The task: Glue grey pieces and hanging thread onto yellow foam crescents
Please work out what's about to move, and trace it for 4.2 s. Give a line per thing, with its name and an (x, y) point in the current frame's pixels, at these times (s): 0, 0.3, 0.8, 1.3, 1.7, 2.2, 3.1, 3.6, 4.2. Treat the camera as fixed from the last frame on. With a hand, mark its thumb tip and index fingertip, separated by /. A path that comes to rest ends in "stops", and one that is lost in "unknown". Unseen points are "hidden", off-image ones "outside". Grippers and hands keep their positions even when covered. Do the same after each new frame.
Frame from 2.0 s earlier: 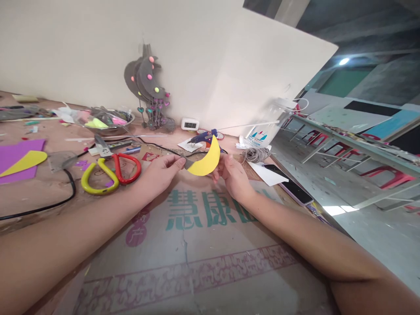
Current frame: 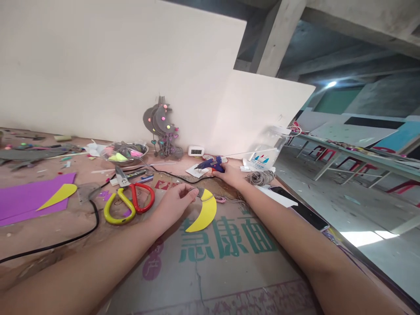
blue hot glue gun: (212, 164) (220, 162) (235, 169) (241, 195) (237, 198) (233, 204) stops
right hand: (214, 171)/(216, 168) (217, 168)/(219, 170) (228, 177)/(225, 181) (232, 199)/(227, 203) (228, 204)/(227, 207) (223, 211)/(229, 210) stops

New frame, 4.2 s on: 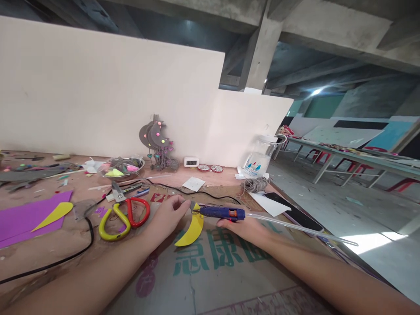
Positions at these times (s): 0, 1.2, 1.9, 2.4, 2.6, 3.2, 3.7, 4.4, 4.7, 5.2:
blue hot glue gun: (223, 213) (223, 210) (224, 209) (228, 203) (228, 205) (227, 205) (225, 207) (228, 181) (214, 167) (206, 174)
right hand: (216, 221)/(219, 219) (216, 217)/(222, 217) (217, 215)/(221, 215) (221, 209)/(221, 209) (221, 210)/(222, 210) (221, 210)/(222, 211) (219, 211)/(219, 210) (223, 186)/(221, 187) (212, 172)/(214, 174) (206, 180)/(208, 177)

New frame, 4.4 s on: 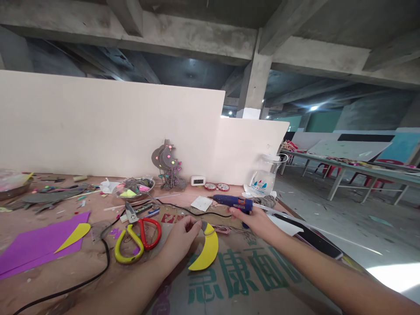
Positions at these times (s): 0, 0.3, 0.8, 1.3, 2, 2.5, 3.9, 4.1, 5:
yellow foam crescent with grey piece: (209, 249) (210, 249) (209, 249) (209, 249) (206, 244) (208, 254) (209, 260) (210, 260) (205, 245)
blue hot glue gun: (235, 202) (220, 187) (213, 194) stops
left hand: (202, 221)/(198, 231) (203, 221)/(198, 231) (203, 222)/(199, 231) (202, 222)/(199, 231) (197, 219)/(194, 229) (202, 226)/(198, 234) (205, 229)/(201, 238) (206, 229)/(202, 239) (200, 219)/(195, 230)
right hand: (231, 207)/(229, 207) (219, 192)/(220, 194) (213, 200)/(215, 197) (222, 206)/(219, 199) (212, 228)/(211, 219) (213, 229)/(211, 231) (212, 227)/(211, 230) (213, 226)/(211, 229) (212, 228)/(215, 238)

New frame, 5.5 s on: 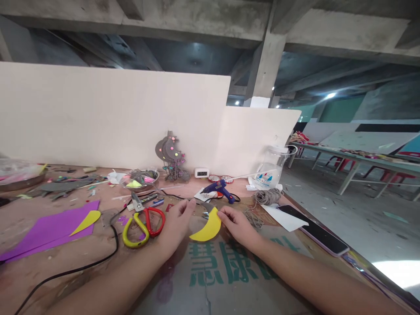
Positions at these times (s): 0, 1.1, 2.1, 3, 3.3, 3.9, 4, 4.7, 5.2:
yellow foam crescent with grey piece: (211, 227) (209, 223) (209, 223) (207, 225) (209, 237) (211, 246) (212, 247) (211, 253) (208, 248)
left hand: (197, 198)/(191, 214) (186, 154)/(177, 148) (177, 159)/(169, 148) (192, 171)/(193, 172) (199, 193)/(199, 202) (203, 213)/(202, 224) (204, 215)/(202, 225) (207, 221)/(204, 230) (208, 220)/(204, 230)
right hand: (217, 212)/(220, 222) (216, 209)/(219, 219) (214, 208)/(218, 219) (214, 210)/(219, 220) (213, 216)/(218, 227) (216, 226)/(221, 236) (216, 226)/(221, 236) (218, 227)/(210, 221) (216, 229)/(220, 238)

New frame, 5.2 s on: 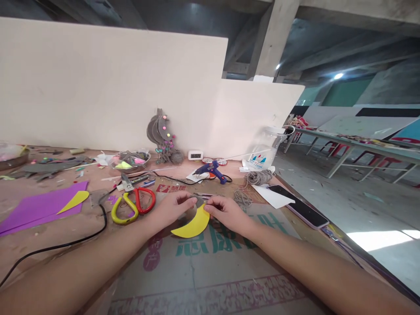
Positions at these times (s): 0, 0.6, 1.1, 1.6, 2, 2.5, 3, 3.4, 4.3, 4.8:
yellow foam crescent with grey piece: (196, 224) (192, 231) (193, 232) (195, 221) (199, 221) (201, 223) (201, 224) (201, 228) (204, 229) (201, 222)
left hand: (197, 199)/(193, 208) (198, 205)/(194, 214) (198, 206)/(194, 215) (195, 198)/(192, 207) (195, 202)/(198, 194) (194, 200)/(196, 197) (197, 202)/(197, 206) (198, 206)/(199, 210) (199, 206)/(198, 211) (198, 201)/(196, 207)
right hand: (205, 206)/(209, 215) (207, 201)/(206, 204) (206, 204)/(207, 207) (207, 203)/(209, 209) (206, 204)/(210, 212) (206, 204)/(211, 212) (208, 202)/(207, 201) (207, 204)/(204, 204) (211, 198)/(204, 195) (206, 203)/(208, 213)

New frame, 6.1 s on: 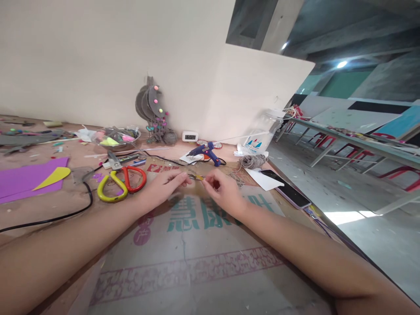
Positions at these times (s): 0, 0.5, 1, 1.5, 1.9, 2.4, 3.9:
yellow foam crescent with grey piece: (198, 178) (201, 172) (204, 168) (202, 171) (201, 173) (201, 174) (196, 167)
blue hot glue gun: (205, 150) (205, 150) (205, 150) (205, 150) (205, 150) (205, 149) (213, 181)
left hand: (186, 173)/(188, 184) (186, 172)/(178, 183) (185, 172)/(180, 181) (184, 171)/(178, 181) (184, 173)/(180, 182) (185, 173)/(180, 182) (182, 168)/(176, 179)
right hand: (206, 181)/(208, 183) (201, 186)/(205, 186) (206, 174)/(207, 180) (213, 169)/(210, 172) (222, 166)/(220, 156) (206, 157)/(207, 153) (205, 188)/(203, 181)

